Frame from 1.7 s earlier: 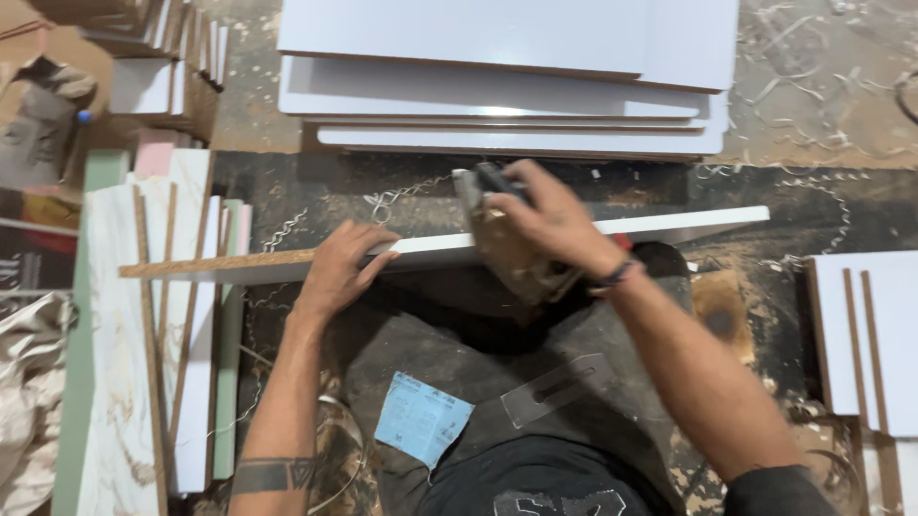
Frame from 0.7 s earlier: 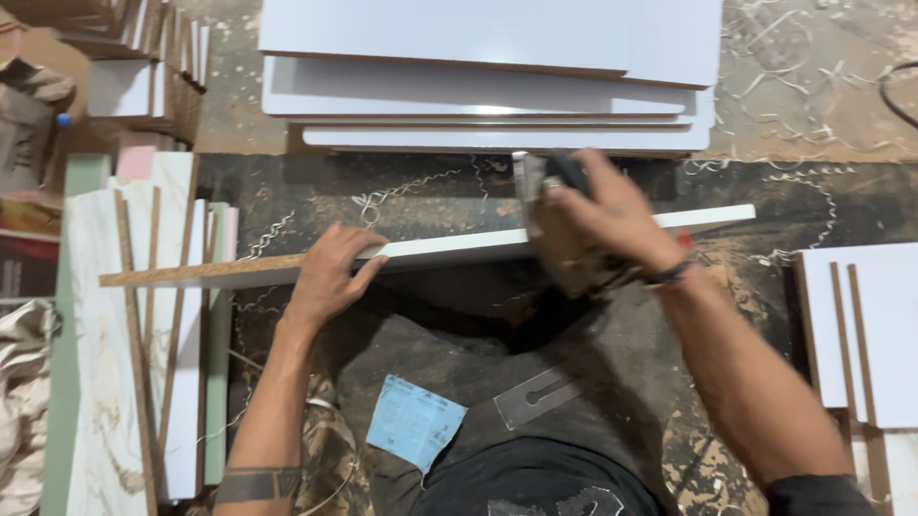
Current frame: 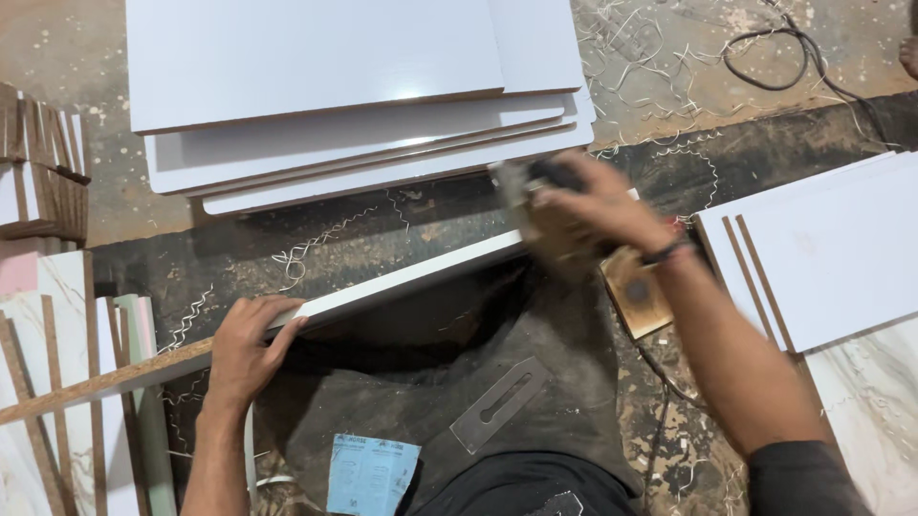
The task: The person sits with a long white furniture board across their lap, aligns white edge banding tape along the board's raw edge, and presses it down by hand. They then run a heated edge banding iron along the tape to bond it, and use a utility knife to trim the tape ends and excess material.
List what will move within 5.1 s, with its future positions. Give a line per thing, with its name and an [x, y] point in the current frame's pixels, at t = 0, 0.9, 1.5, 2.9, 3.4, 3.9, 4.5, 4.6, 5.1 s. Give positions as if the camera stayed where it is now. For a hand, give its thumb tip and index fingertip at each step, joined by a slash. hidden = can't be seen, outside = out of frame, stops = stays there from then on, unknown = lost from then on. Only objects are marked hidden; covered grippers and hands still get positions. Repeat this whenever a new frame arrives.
long white furniture board: [316, 315] [355, 302] [352, 304] [333, 305] [354, 299] [344, 304] [347, 301] [329, 310] [322, 317]
metal iron with black handle: [552, 218] [427, 267] [527, 224] [642, 287] stops
white edge banding tape: [459, 257] [480, 248] [474, 252] [469, 252] [480, 248] [469, 254] [448, 261] [466, 256] [470, 257]
right hand: [541, 197]/[543, 167] [388, 244]/[401, 227] [513, 203]/[515, 188] [547, 186]/[556, 196] [361, 260]/[359, 258] [569, 177]/[564, 167] [451, 260]/[442, 225] [549, 204]/[546, 176] [637, 157]/[613, 168]

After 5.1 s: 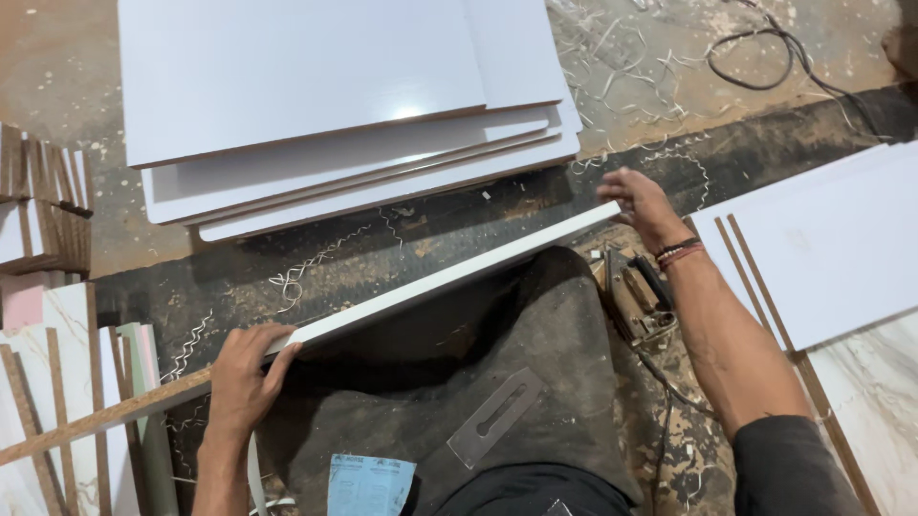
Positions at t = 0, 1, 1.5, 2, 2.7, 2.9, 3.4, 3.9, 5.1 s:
long white furniture board: [308, 338] [315, 337] [312, 338] [312, 337] [331, 326] [339, 326] [326, 332] [340, 326] [589, 221]
white edge banding tape: [456, 271] [458, 271] [458, 270] [456, 271] [485, 255] [463, 268] [456, 271] [460, 269] [589, 205]
left hand: [296, 345]/[288, 328] [297, 344]/[289, 328] [299, 345]/[290, 328] [299, 344]/[291, 328] [296, 341]/[289, 327] [297, 345]/[288, 329] [298, 344]/[289, 329] [297, 344]/[290, 329] [428, 252]/[425, 246]
right hand: [621, 163]/[599, 175] [619, 197]/[617, 202] [616, 198]/[612, 206] [601, 218]/[598, 224] [375, 266]/[388, 241] [265, 313]/[283, 285] [572, 181]/[572, 199] [355, 327]/[332, 310] [603, 192]/[593, 177]

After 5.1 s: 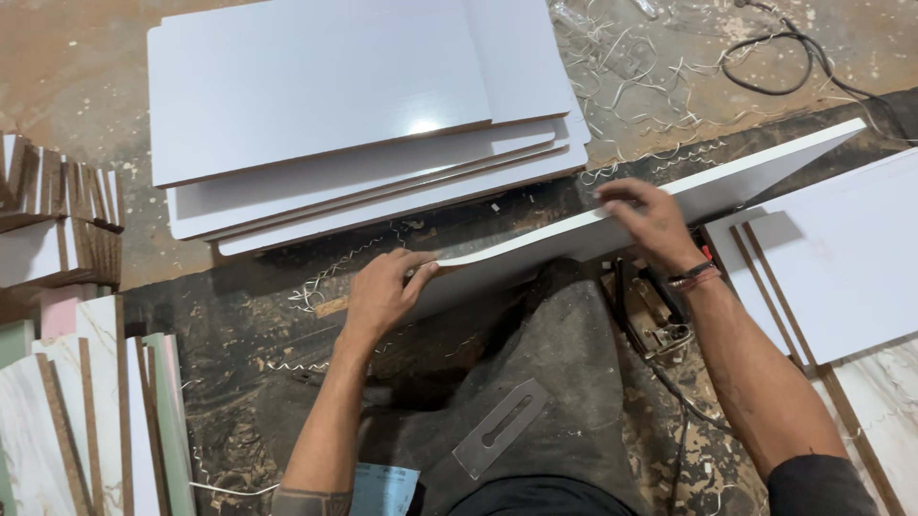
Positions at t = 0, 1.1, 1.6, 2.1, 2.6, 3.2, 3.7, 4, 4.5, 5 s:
long white furniture board: [591, 234] [585, 239] [581, 238] [590, 238] [583, 241] [572, 244] [516, 274] [508, 276] stops
metal iron with black handle: [653, 305] [656, 307] [657, 216] [488, 265] [668, 192] [485, 265] [380, 304] [354, 308] [352, 312] [349, 314]
white edge banding tape: [591, 218] [621, 210] [581, 225] [594, 222] [581, 228] [569, 235] [510, 262] [499, 263] stops
left hand: [431, 265]/[429, 259] [432, 283]/[424, 272] [434, 286]/[424, 275] [434, 294]/[426, 281] [435, 294]/[426, 282] [400, 309]/[392, 298] [328, 341]/[318, 325] [318, 329]/[317, 323] [330, 323]/[329, 331] [328, 324]/[326, 332]
right hand: [606, 204]/[596, 189] [669, 270]/[667, 272] [642, 156]/[646, 157] [458, 225]/[479, 221] [656, 141]/[658, 143] [455, 227]/[472, 216] [336, 272]/[358, 255] [313, 271]/[340, 259] [311, 276]/[336, 262] [314, 280]/[335, 260]

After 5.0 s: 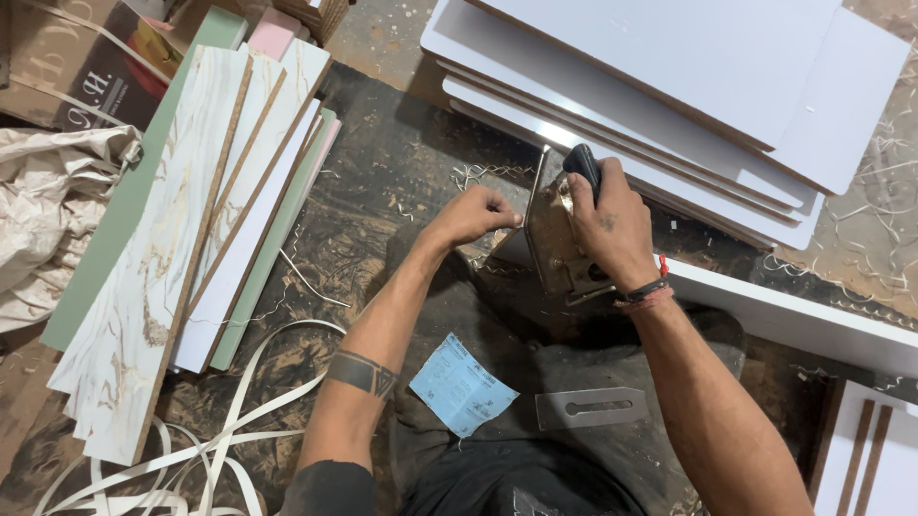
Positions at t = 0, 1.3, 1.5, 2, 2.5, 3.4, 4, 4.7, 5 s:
long white furniture board: [732, 301] [754, 304] [762, 307] [806, 310] [785, 316] [793, 323] [739, 309] [794, 319] [762, 310]
metal iron with black handle: [569, 225] [638, 255] [738, 281] [813, 302] [714, 283] [796, 313] [540, 243] [816, 330] [843, 419]
white edge banding tape: [732, 284] [756, 291] [684, 270] [779, 295] [825, 318] [735, 296] [742, 298] [758, 300] [770, 303]
left hand: [527, 218]/[511, 223] [526, 243]/[531, 211] [525, 234]/[531, 215] [631, 243]/[632, 219] [522, 240]/[524, 223] [516, 236]/[520, 220] [484, 212]/[497, 191] [512, 225]/[515, 213] [499, 218]/[500, 211]
right hand: [575, 176]/[593, 172] [649, 206]/[662, 202] [767, 237]/[775, 238] [854, 265]/[858, 271] [738, 234]/[752, 230] [830, 268]/[837, 264] [540, 197]/[555, 187] [859, 287]/[873, 290] [909, 404]/[896, 402]

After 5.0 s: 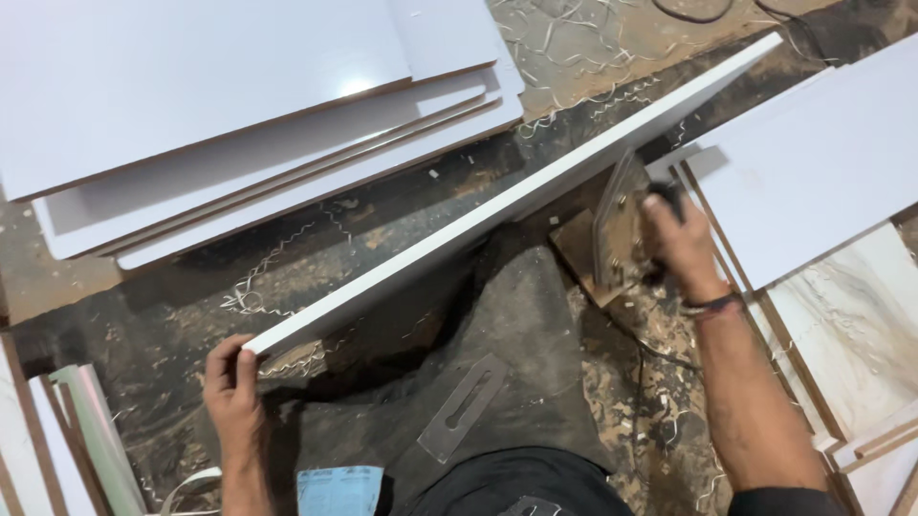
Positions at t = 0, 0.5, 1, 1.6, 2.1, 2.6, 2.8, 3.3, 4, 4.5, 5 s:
long white furniture board: [519, 201] [532, 194] [499, 210] [472, 228] [494, 215] [428, 246] [311, 315] [304, 317] [294, 329] [315, 322] [324, 314]
metal iron with black handle: [634, 229] [586, 262] stops
white edge banding tape: [519, 191] [531, 185] [497, 204] [430, 248] [491, 211] [394, 258] [308, 302] [298, 302] [289, 313] [310, 306] [320, 301]
flat slotted metal blade: [463, 409] [463, 409] [463, 409] [463, 409] [463, 409] [463, 409] [463, 409] [463, 409] [455, 415] [468, 339] [318, 291]
left hand: [246, 348]/[246, 337] [249, 348]/[253, 336] [254, 343]/[259, 325] [254, 279]/[260, 271] [472, 190]/[428, 164] [298, 332]/[280, 301] [188, 392]/[148, 359] [451, 256]/[413, 193] [431, 428]/[427, 415] [479, 340]/[481, 321] [321, 281]/[341, 270]
right hand: [647, 191]/[643, 192] [609, 163]/[614, 164] [278, 295]/[283, 248] [429, 227]/[429, 198] [511, 221]/[498, 172] [393, 282]/[388, 231] [458, 193]/[461, 168] [496, 159]/[503, 158] [522, 148]/[525, 143] [555, 121]/[547, 122] [550, 120]/[545, 132]

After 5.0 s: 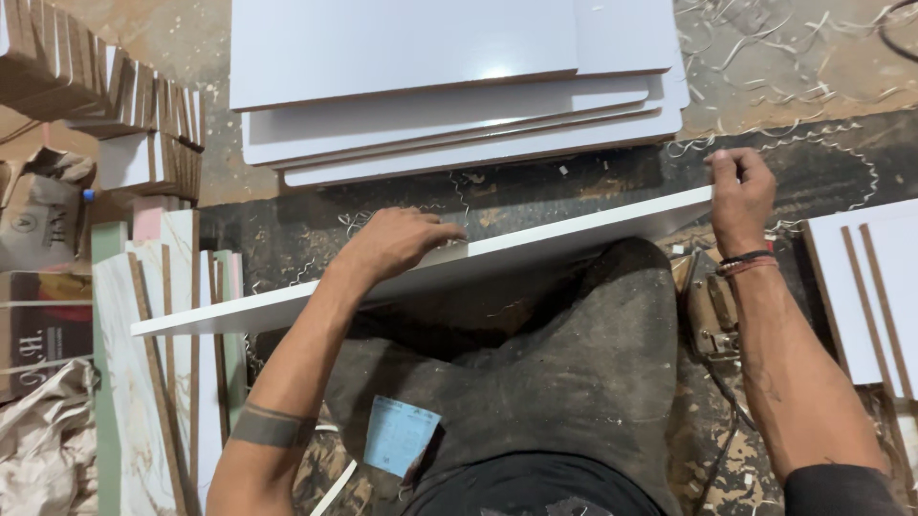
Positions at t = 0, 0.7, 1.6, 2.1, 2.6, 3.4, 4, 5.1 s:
long white furniture board: [433, 269] [436, 269] [413, 276] [401, 279] [424, 266] [467, 264] [480, 258] [402, 273]
white edge banding tape: [433, 257] [437, 261] [414, 268] [402, 272] [424, 263] [467, 260] [479, 254] [468, 264]
flat slotted metal blade: [438, 247] [490, 188] [643, 162] [651, 162] [482, 221] [619, 183] [535, 186] [247, 258]
left hand: [443, 238]/[462, 234] [557, 218]/[553, 218] [733, 185]/[737, 179] [681, 162]/[669, 156] [471, 220]/[474, 205] [448, 280]/[426, 268] [400, 291]/[378, 257] [272, 313]/[158, 300]
right hand: [720, 139]/[708, 151] [725, 146]/[706, 159] [803, 128]/[771, 113] [772, 141]/[726, 136] [492, 233]/[485, 188] [601, 213]/[573, 219] [505, 226]/[493, 232] [227, 298]/[229, 300]

